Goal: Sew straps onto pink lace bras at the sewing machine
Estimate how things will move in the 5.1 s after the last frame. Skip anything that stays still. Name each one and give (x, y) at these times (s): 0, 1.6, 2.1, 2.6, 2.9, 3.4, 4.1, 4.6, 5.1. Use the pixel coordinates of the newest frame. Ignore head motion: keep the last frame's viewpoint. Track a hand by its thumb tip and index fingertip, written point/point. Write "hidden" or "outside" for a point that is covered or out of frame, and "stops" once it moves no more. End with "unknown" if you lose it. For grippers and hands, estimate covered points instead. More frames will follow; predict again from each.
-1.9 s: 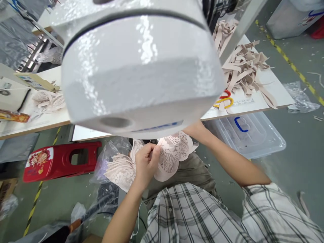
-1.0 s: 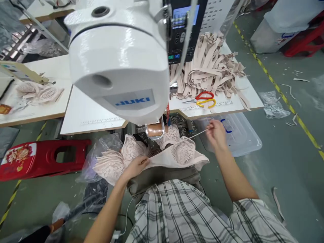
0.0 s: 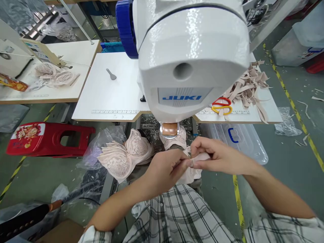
pink lace bra: (189, 169) (226, 171) (177, 146) (175, 148) (173, 159) (172, 157) (174, 157) (175, 152) (176, 146)
left hand: (188, 160)/(186, 167) (208, 166)/(215, 165) (162, 156)/(166, 158) (163, 152)/(164, 155) (165, 147)/(167, 149) (164, 146)/(167, 147) (171, 146)/(172, 147) (169, 137)/(166, 140) (160, 138)/(171, 132)
right hand: (190, 163)/(193, 157) (240, 139)/(239, 140) (170, 164)/(169, 169) (167, 157)/(165, 161) (168, 155)/(163, 157) (175, 144)/(172, 149) (173, 148)/(173, 155) (174, 135)/(173, 140) (173, 129)/(176, 136)

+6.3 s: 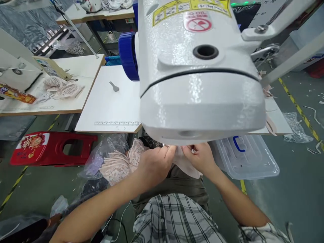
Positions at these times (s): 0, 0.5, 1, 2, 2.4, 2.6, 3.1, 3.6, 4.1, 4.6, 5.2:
pink lace bra: (184, 162) (188, 158) (189, 159) (175, 197) (149, 179) (162, 174) (165, 175) (172, 179) (173, 178) (179, 175) (178, 175)
left hand: (168, 152)/(172, 149) (167, 150)/(168, 162) (168, 150)/(170, 151) (159, 167)/(161, 173) (132, 159)/(133, 162) (149, 157)/(150, 161) (154, 159)/(158, 164) (161, 158)/(163, 164) (162, 158)/(164, 163) (164, 156)/(162, 165) (166, 160)/(167, 164)

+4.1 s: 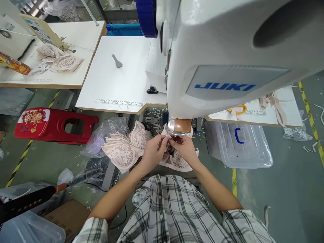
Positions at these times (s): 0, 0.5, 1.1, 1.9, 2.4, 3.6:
pink lace bra: (176, 158) (182, 155) (181, 155) (172, 158) (171, 156) (173, 154)
red and yellow handled scissors: (236, 109) (236, 109) (243, 109) (181, 152) (183, 155) (232, 114)
left hand: (166, 138)/(168, 143) (168, 136)/(165, 145) (171, 140)/(170, 145) (165, 143)/(167, 148) (168, 138)/(167, 145) (155, 136)/(156, 139)
right hand: (169, 140)/(170, 139) (192, 131)/(186, 129) (240, 114)/(244, 107) (183, 156)/(180, 149) (184, 160)/(183, 151) (194, 139)/(191, 136)

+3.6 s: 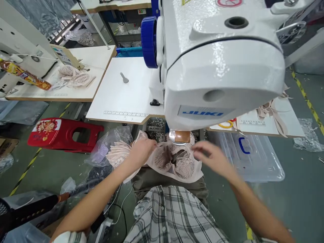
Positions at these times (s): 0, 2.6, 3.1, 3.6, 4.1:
pink lace bra: (175, 163) (193, 141) (196, 142) (190, 143) (198, 164)
left hand: (157, 146)/(158, 148) (180, 138)/(180, 138) (185, 138)/(183, 143) (178, 139)/(179, 138) (185, 165)/(184, 163)
right hand: (193, 148)/(191, 145) (188, 117)/(187, 119) (190, 120)/(195, 123) (193, 123)/(190, 128) (186, 178)/(185, 181)

